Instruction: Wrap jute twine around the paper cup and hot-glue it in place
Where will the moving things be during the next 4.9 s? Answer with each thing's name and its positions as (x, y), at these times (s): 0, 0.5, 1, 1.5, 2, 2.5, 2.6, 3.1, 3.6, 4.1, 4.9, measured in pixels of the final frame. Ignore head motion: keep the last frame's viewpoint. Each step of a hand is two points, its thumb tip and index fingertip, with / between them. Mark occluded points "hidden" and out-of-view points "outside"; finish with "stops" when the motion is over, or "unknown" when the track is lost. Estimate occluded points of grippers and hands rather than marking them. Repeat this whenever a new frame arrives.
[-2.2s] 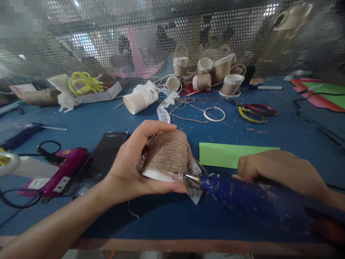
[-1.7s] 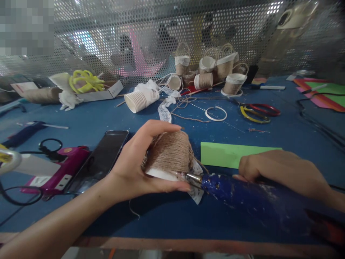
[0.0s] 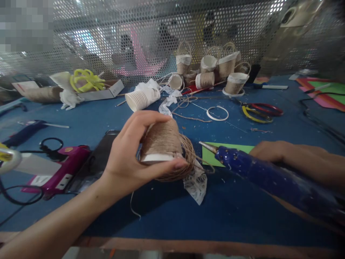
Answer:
twine-wrapped paper cup: (161, 142) (146, 126) (146, 130) (158, 144) (162, 147) (173, 154) (176, 156) (176, 161) (180, 163) (183, 166) (191, 173)
blue hot glue gun: (267, 178) (231, 167) (228, 163) (237, 171) (234, 157) (240, 145) stops
loose coil of jute twine: (181, 162) (181, 162) (181, 162) (181, 162) (181, 162) (202, 182) (207, 188) (212, 177) (212, 178) (215, 182) (220, 188)
left hand: (185, 160)/(170, 121) (170, 135)/(152, 107) (164, 154)/(156, 108) (183, 175)/(173, 126) (187, 179)/(176, 130) (199, 189)/(186, 138) (201, 190)/(189, 140) (204, 196)/(191, 148) (210, 206)/(194, 149) (216, 217)/(194, 151) (224, 231)/(204, 159)
right hand: (255, 168)/(255, 172) (232, 171)/(230, 161) (230, 166)/(223, 156) (254, 174)/(243, 173) (247, 164)/(231, 157) (221, 196)/(211, 177) (217, 205)/(213, 191) (227, 179)/(230, 185) (223, 180)/(231, 187) (220, 181)/(229, 193) (215, 188)/(225, 195)

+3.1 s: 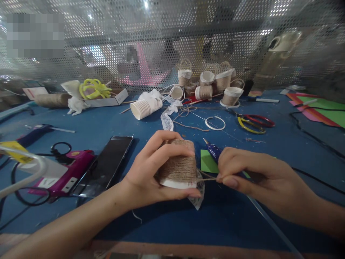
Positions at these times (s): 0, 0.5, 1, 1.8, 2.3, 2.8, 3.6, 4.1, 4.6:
twine-wrapped paper cup: (178, 166) (181, 168) (184, 170) (191, 176) (194, 182) (198, 180) (192, 168) (194, 168) (184, 162)
loose coil of jute twine: (208, 180) (209, 181) (211, 184) (215, 190) (216, 193) (222, 189) (215, 179) (216, 180) (211, 173)
left hand: (202, 197)/(191, 155) (207, 206)/(194, 156) (211, 215)/(194, 158) (218, 226)/(201, 164) (221, 234)/(204, 169) (212, 231)/(200, 150) (205, 196)/(197, 143) (203, 198)/(197, 144) (189, 188)/(186, 137)
right hand: (222, 183)/(224, 189) (218, 184)/(226, 191) (216, 185)/(224, 196) (212, 191)/(221, 199) (212, 197)/(218, 203) (219, 198)/(230, 204) (215, 182)/(223, 192) (216, 180)/(222, 188) (248, 164)/(228, 151)

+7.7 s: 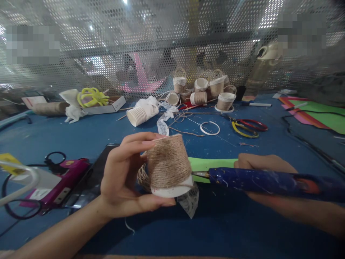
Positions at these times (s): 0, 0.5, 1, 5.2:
twine-wrapped paper cup: (169, 166) (169, 166) (170, 165) (171, 175)
blue hot glue gun: (268, 182) (269, 183) (270, 187) (253, 211)
left hand: (172, 205)/(154, 147) (174, 204)/(156, 146) (175, 205)/(158, 149) (183, 201)/(185, 157)
right hand: (237, 184)/(256, 188) (236, 181)/(256, 188) (235, 182)/(257, 189) (237, 179)/(247, 196)

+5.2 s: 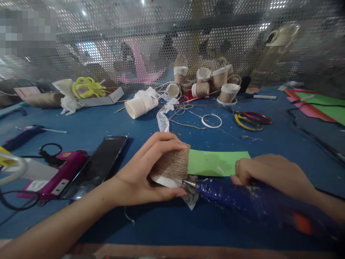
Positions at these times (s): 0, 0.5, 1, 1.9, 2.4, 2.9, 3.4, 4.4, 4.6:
blue hot glue gun: (259, 204) (260, 207) (261, 209) (264, 209) (263, 207) (262, 205) (258, 197) (244, 185) (221, 159)
left hand: (184, 193)/(187, 148) (184, 196)/(187, 149) (184, 197)/(187, 150) (185, 195)/(186, 149) (186, 198)/(184, 149) (182, 197)/(180, 143) (183, 198)/(181, 147) (184, 211)/(178, 142) (183, 213)/(175, 139)
right hand: (240, 172)/(250, 189) (246, 175)/(248, 191) (238, 176)/(247, 192) (234, 174)/(252, 192) (238, 174)/(250, 191) (239, 170)/(249, 188) (239, 172)/(251, 185) (236, 173)/(235, 175) (229, 167)/(218, 154)

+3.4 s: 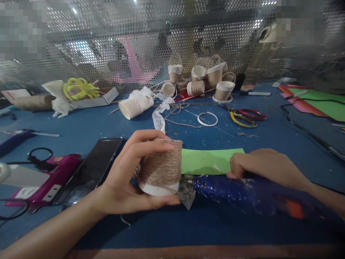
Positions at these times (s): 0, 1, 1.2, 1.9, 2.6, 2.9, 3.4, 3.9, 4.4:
twine-wrapped paper cup: (161, 168) (159, 169) (158, 168) (163, 178) (165, 173) (168, 173) (174, 179) (178, 184) (185, 192)
blue hot glue gun: (253, 194) (239, 182) (217, 157) (217, 154) stops
loose coil of jute twine: (137, 171) hidden hidden (193, 197) (200, 192) (200, 189) (203, 190) (205, 191) (206, 194)
left hand: (178, 199)/(173, 147) (178, 213)/(169, 143) (177, 215)/(167, 139) (193, 234)/(171, 150) (192, 211)/(180, 167) (193, 211)/(180, 167) (195, 219)/(181, 171) (199, 232)/(185, 177) (218, 256)/(195, 190)
right hand: (234, 170)/(247, 183) (232, 170)/(231, 172) (225, 165)/(214, 152) (214, 215)/(202, 196) (215, 193)/(218, 197) (209, 188)/(214, 195) (207, 190)/(217, 198) (205, 189)/(217, 196) (205, 199)/(216, 204)

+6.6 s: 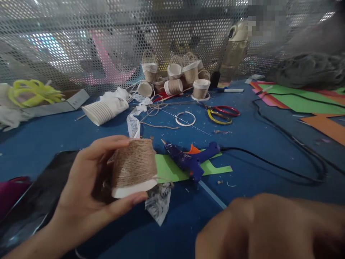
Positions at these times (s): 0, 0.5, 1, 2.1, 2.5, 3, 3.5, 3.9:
twine-wrapped paper cup: (134, 168) (135, 168) (141, 169) (136, 176) (129, 185) (107, 179) (103, 186) (109, 182)
blue hot glue gun: (190, 160) (190, 160) (190, 160) (208, 128) (229, 133) (234, 175) (234, 184) (234, 188)
left hand: (144, 187)/(127, 147) (145, 188)/(128, 148) (151, 191)/(137, 149) (146, 197)/(142, 149) (135, 223)/(129, 149) (120, 222)/(80, 150) (118, 228)/(67, 154) (124, 222)/(85, 152)

